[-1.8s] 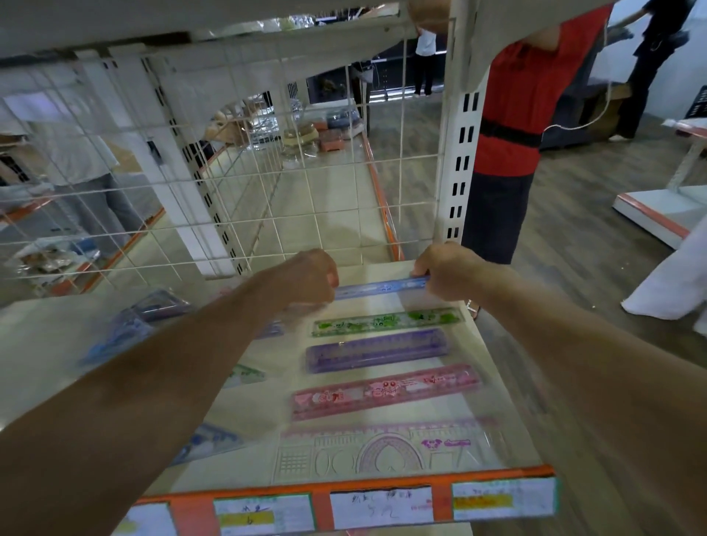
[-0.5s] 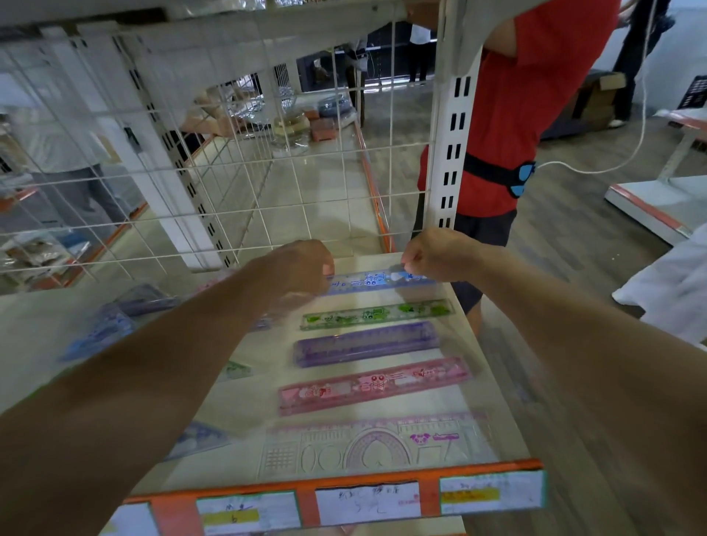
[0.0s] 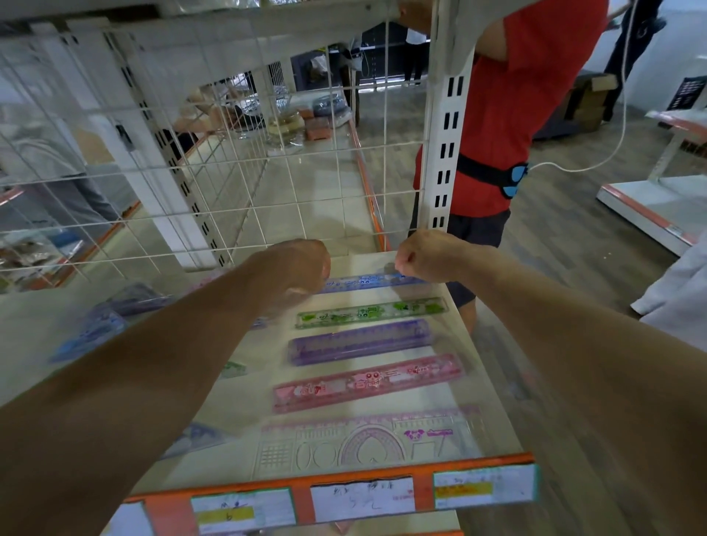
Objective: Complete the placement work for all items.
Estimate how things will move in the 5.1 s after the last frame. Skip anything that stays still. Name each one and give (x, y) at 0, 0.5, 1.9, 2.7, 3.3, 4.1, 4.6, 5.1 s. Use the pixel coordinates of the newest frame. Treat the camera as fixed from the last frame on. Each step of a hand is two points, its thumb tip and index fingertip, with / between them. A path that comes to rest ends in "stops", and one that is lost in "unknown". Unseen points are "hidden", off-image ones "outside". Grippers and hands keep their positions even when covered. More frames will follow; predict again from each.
purple ruler pack: (359, 341) (359, 341) (354, 341) (316, 348) stops
pink patterned ruler pack: (367, 382) (367, 382) (367, 382) (356, 383) (353, 386) (306, 392) stops
left hand: (318, 274)/(322, 273) (320, 285)/(328, 277) (311, 356)/(315, 326) (306, 411)/(301, 379) (302, 402)/(304, 366) (142, 285)/(144, 287) (189, 293)/(210, 254) (200, 299)/(201, 281)
right hand: (404, 261)/(408, 272) (400, 282)/(393, 269) (374, 347)/(382, 342) (378, 381)/(374, 359) (383, 382)/(377, 363) (241, 270)/(244, 265) (228, 294)/(244, 278) (230, 296)/(242, 284)

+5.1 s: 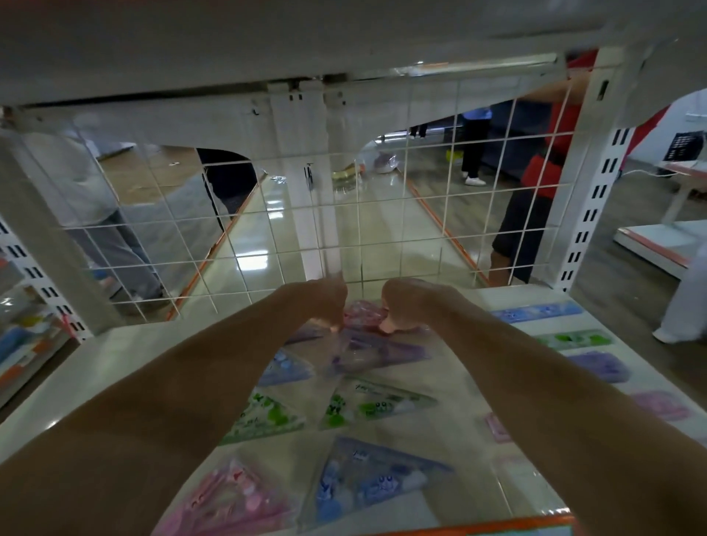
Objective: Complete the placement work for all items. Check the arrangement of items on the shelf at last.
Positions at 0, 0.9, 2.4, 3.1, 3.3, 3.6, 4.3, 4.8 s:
pink triangle ruler pack: (366, 316) (370, 316) (369, 293) (362, 283) (372, 283) (369, 292) stops
left hand: (341, 331)/(335, 313) (364, 316)/(349, 312) (371, 269)/(377, 283) (345, 281)/(362, 286) (356, 307)/(360, 287) (351, 321)/(355, 263) (367, 257)/(376, 291) (351, 304)/(350, 306)
right hand: (381, 328)/(389, 316) (373, 318)/(391, 310) (386, 282)/(372, 288) (389, 296)/(395, 298) (395, 297)/(398, 300) (395, 302)/(399, 306) (398, 298)/(391, 302) (394, 308)/(397, 304)

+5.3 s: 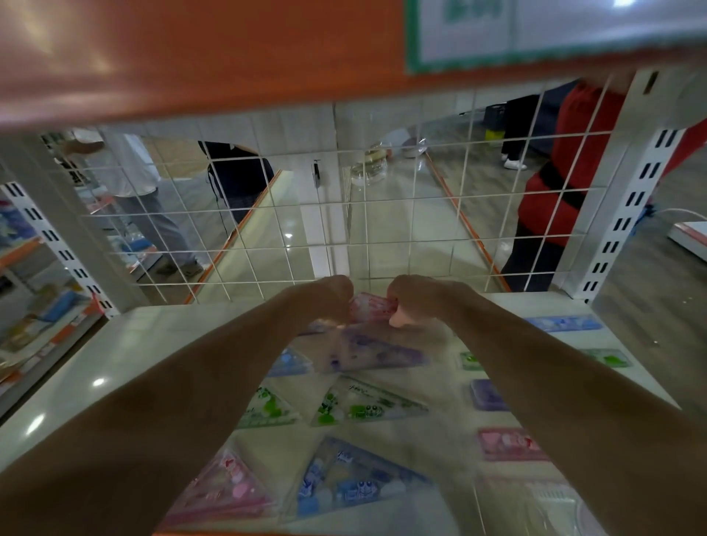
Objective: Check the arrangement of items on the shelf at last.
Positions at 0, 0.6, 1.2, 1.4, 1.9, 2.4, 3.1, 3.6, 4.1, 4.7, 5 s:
purple triangle ruler pack: (371, 353) (371, 353) (365, 351) (363, 350) (362, 345) (367, 341) (370, 343) (367, 336) (367, 348) stops
left hand: (344, 319)/(343, 303) (336, 319)/(341, 304) (356, 340)/(336, 340) (355, 354)/(334, 350) (350, 359)/(336, 353) (350, 350)/(342, 343) (333, 333)/(341, 345) (312, 337)/(324, 337) (339, 344)/(337, 356) (345, 342)/(349, 335) (351, 338)/(359, 342)
right hand: (389, 322)/(393, 309) (388, 326)/(390, 310) (372, 346)/(374, 333) (366, 354)/(379, 336) (361, 373)/(356, 332) (380, 355)/(389, 349) (401, 342)/(405, 350) (395, 338)/(387, 340) (386, 345)/(370, 343) (382, 330)/(364, 317) (385, 334)/(368, 333)

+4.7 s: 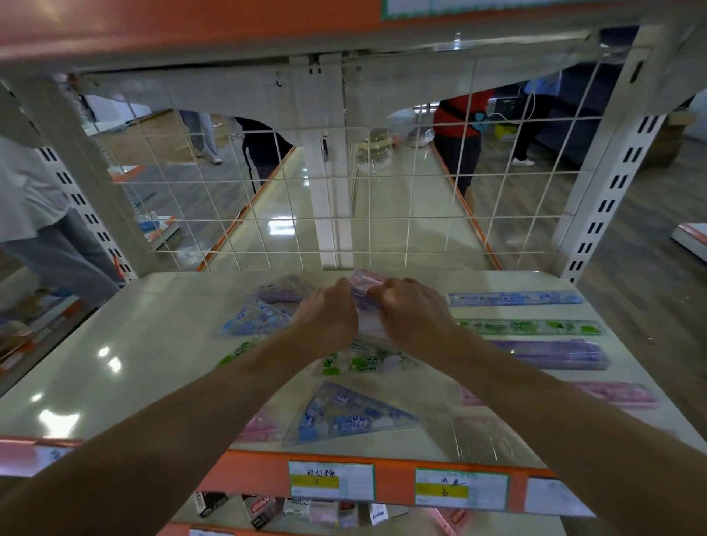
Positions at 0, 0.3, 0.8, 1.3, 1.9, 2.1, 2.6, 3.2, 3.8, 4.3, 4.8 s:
purple triangle ruler pack: (369, 307) (368, 308) (365, 304) (363, 314) (365, 315) (364, 314) (365, 315) (367, 324) stops
left hand: (345, 305)/(350, 300) (351, 301)/(359, 305) (345, 304)/(342, 305) (342, 320)/(332, 313) (346, 317)/(339, 301) (342, 318)/(338, 304) (342, 324)/(337, 317) (323, 330)/(312, 329) (337, 370)/(315, 375) (332, 371)/(322, 369) (334, 354)/(336, 356)
right hand: (380, 294)/(364, 283) (382, 297)/(367, 298) (381, 314)/(363, 295) (381, 317)/(371, 311) (386, 318)/(366, 304) (386, 318)/(365, 306) (387, 324)/(382, 317) (403, 297)/(395, 283) (378, 367)/(383, 342) (378, 377)/(388, 365) (384, 342)/(376, 346)

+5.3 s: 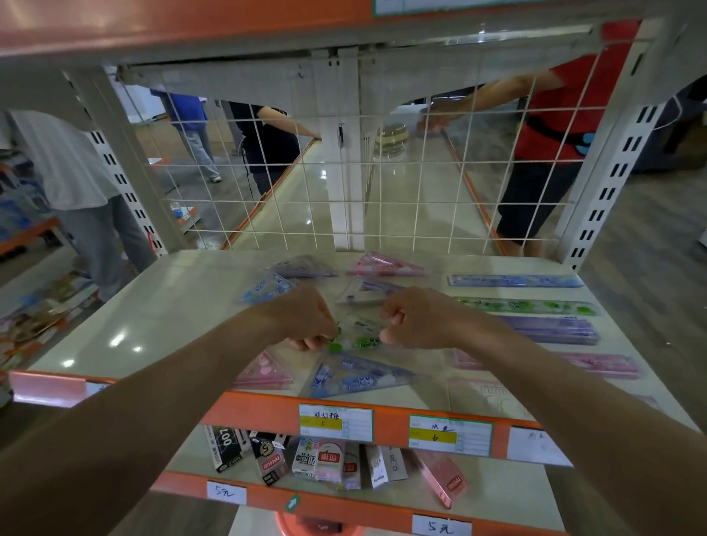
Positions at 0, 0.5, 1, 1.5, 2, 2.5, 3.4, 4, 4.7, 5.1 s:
blue triangle ruler pack: (352, 375) (352, 375) (352, 375) (354, 378) (347, 380) (348, 388) (345, 404) (209, 400) stops
pink triangle ruler pack: (263, 372) (263, 372) (263, 372) (263, 372) (263, 372) (263, 372) (263, 372) (263, 372) (239, 368) (241, 366)
left hand: (333, 332)/(329, 337) (338, 324)/(332, 333) (332, 348)/(309, 354) (344, 389)/(310, 371) (334, 356)/(336, 351) (337, 355)/(343, 347) (332, 363)/(331, 363) (311, 312)/(316, 309) (243, 362)/(218, 365) (237, 375)/(216, 370)
right hand: (384, 331)/(383, 330) (381, 333)/(380, 320) (368, 343)/(373, 327) (361, 390)/(379, 372) (381, 363)/(376, 350) (386, 361)/(373, 352) (390, 377)/(377, 351) (387, 312)/(376, 307) (241, 372)/(269, 362) (237, 380)/(262, 370)

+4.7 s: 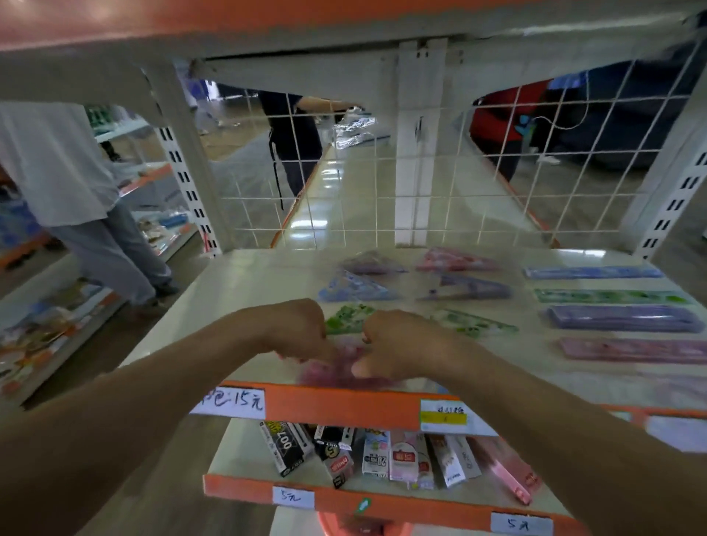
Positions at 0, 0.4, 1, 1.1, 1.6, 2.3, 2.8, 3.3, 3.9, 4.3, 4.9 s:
pink triangle ruler pack: (345, 366) (355, 362) (353, 344) (353, 343) (351, 346) (349, 362) stops
left hand: (347, 360)/(316, 363) (343, 373)/(323, 368) (341, 340)/(333, 348) (337, 336)/(328, 347) (339, 344)/(330, 346) (338, 354)/(321, 355) (329, 369)/(329, 347) (331, 321)/(322, 312) (327, 325)/(333, 309) (320, 281)/(304, 288) (346, 308)/(332, 298)
right hand: (350, 369)/(371, 359) (348, 377)/(368, 368) (358, 341)/(356, 331) (359, 338)/(358, 332) (353, 344)/(345, 337) (363, 352)/(366, 343) (359, 369)/(360, 343) (375, 318)/(383, 304) (374, 324)/(375, 317) (378, 287)/(388, 291) (370, 304)/(378, 288)

